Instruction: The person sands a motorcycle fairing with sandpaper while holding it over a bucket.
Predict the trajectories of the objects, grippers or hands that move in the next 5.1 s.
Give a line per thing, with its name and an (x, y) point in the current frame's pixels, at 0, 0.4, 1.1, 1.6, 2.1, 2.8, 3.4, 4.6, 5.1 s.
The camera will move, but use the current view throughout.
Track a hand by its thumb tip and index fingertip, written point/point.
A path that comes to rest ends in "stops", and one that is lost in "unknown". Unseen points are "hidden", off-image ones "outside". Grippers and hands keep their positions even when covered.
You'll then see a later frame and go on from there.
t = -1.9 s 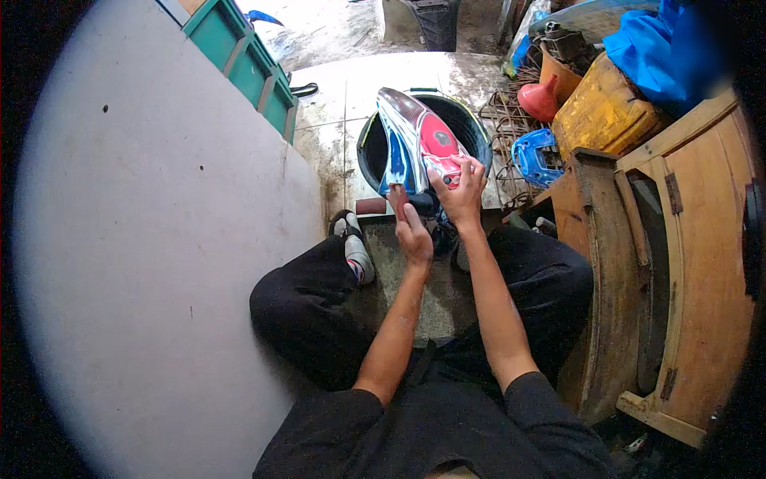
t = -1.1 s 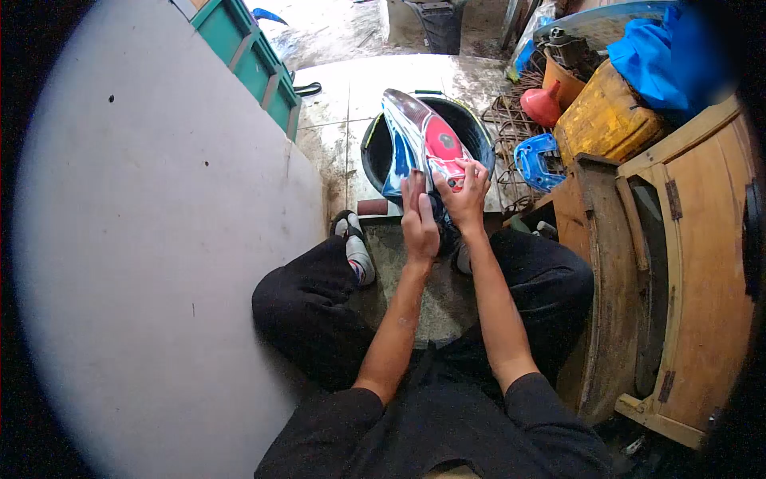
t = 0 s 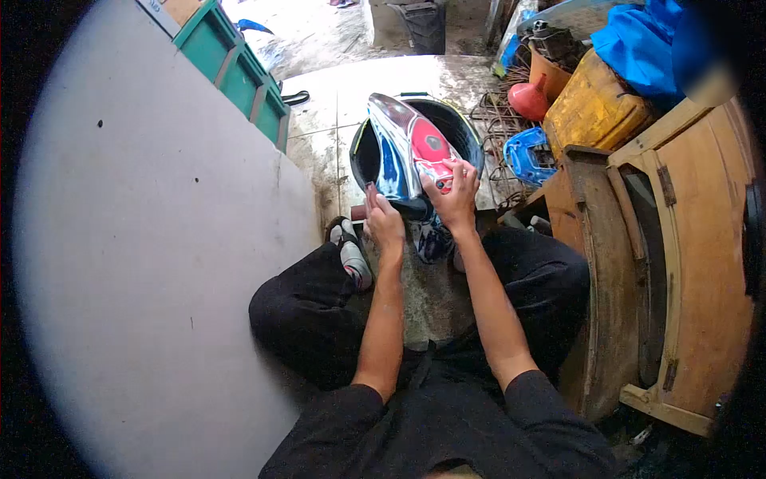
small folded piece of brown sandpaper: (371, 190) (371, 190) (399, 180) (384, 181) (373, 187) (395, 176) (389, 185) (387, 195) (402, 197)
left hand: (382, 195)/(376, 186) (378, 192)/(373, 185) (407, 193)/(400, 174) (393, 190)/(386, 174) (378, 192)/(376, 181) (401, 190)/(398, 173) (396, 190)/(390, 178) (398, 203)/(391, 188) (418, 212)/(404, 190)

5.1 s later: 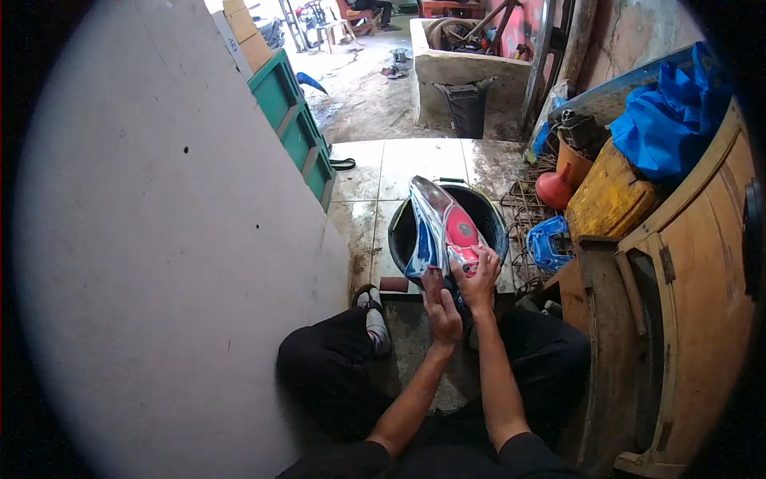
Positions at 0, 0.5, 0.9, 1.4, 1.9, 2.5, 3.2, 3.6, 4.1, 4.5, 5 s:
small folded piece of brown sandpaper: (432, 275) (435, 261) (432, 258) (418, 235) (414, 248) (433, 238) (432, 251) (431, 245) (412, 253) (416, 260) (429, 240)
left hand: (444, 290)/(434, 270) (441, 278)/(434, 258) (438, 272)/(434, 255) (426, 234)/(420, 236) (424, 253)/(414, 243) (441, 245)/(433, 234) (431, 252)/(428, 264) (433, 247)/(435, 256) (422, 252)/(419, 259) (420, 257)/(419, 265) (431, 248)/(433, 251)

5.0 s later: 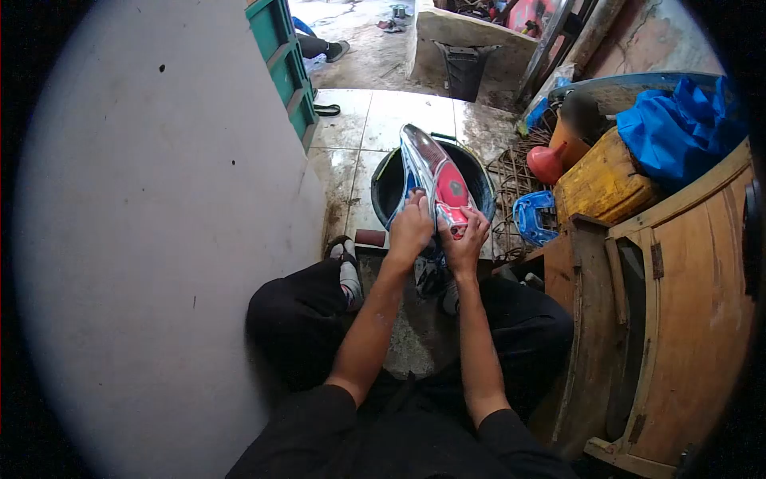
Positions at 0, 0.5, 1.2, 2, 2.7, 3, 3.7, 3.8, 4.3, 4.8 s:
small folded piece of brown sandpaper: (418, 194) (404, 213) (407, 212) (416, 193) (417, 187) (418, 188) (429, 187) (408, 187) (398, 201) (392, 219)
left hand: (420, 202)/(420, 206) (411, 212)/(407, 225) (410, 215)/(409, 225) (418, 199)/(419, 205) (420, 192)/(421, 190) (417, 191)/(422, 187) (433, 205)/(431, 187) (419, 199)/(414, 185) (402, 207)/(401, 194) (396, 225)/(393, 213)

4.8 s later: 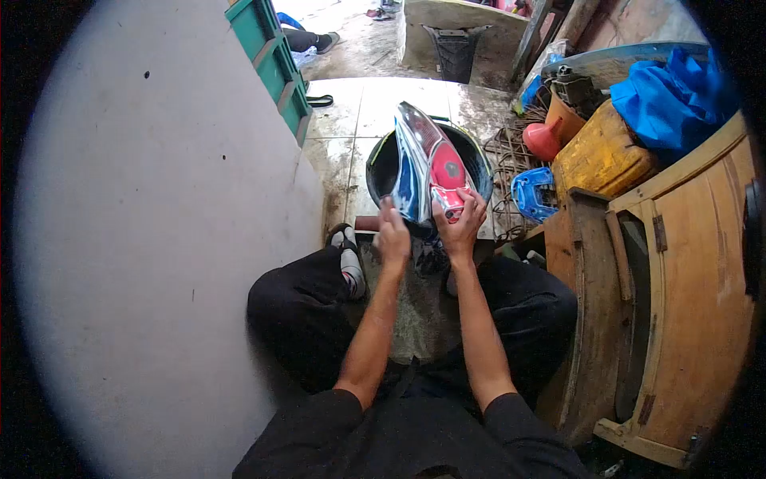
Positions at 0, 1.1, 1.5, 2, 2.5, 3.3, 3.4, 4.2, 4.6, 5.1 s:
small folded piece of brown sandpaper: (388, 202) (382, 205) (381, 208) (386, 208) (401, 207) (393, 209) (405, 209) (402, 212) (399, 210) (407, 212)
left hand: (392, 209)/(389, 197) (392, 210)/(391, 209) (388, 209)/(385, 202) (393, 209)/(389, 200) (408, 213)/(402, 204) (400, 209)/(395, 199) (415, 212)/(403, 202) (412, 213)/(401, 205) (410, 213)/(399, 203) (421, 218)/(407, 205)

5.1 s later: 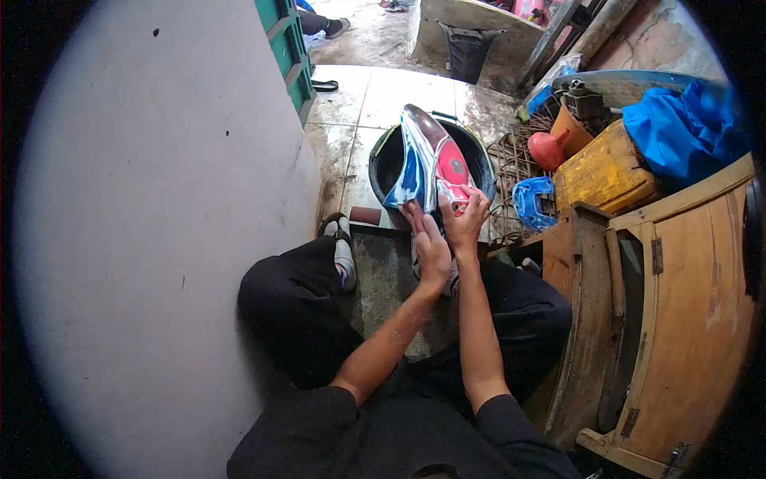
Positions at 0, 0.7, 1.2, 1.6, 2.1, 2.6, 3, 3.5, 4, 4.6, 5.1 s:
small folded piece of brown sandpaper: (410, 208) (381, 201) (407, 191) (397, 193) (426, 193) (423, 192) (423, 196) (411, 187) (390, 189) (416, 198) (412, 193)
left hand: (425, 216)/(411, 201) (387, 197)/(380, 192) (414, 199)/(406, 185) (409, 201)/(400, 186) (437, 212)/(431, 189) (430, 211)/(423, 189) (431, 213)/(421, 191) (420, 197)/(411, 183) (397, 196)/(392, 193) (423, 208)/(414, 203) (417, 203)/(409, 199)

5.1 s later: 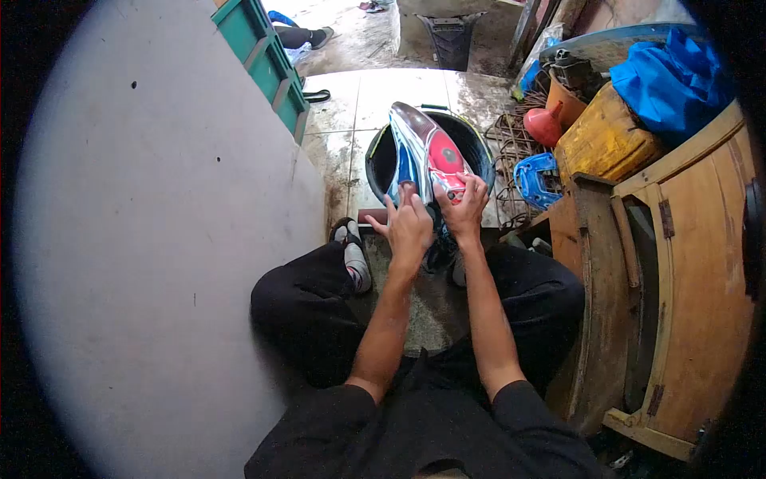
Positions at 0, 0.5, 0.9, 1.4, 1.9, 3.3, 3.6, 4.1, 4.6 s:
small folded piece of brown sandpaper: (407, 188) (396, 190) (420, 186) (403, 183) (388, 177) (403, 174) (390, 173) (400, 170) (421, 172)
left hand: (412, 198)/(406, 195) (407, 198)/(397, 195) (430, 198)/(421, 185) (410, 192)/(400, 183) (396, 183)/(389, 182) (412, 182)/(405, 169) (399, 180)/(392, 171) (405, 177)/(401, 164) (430, 184)/(422, 170)

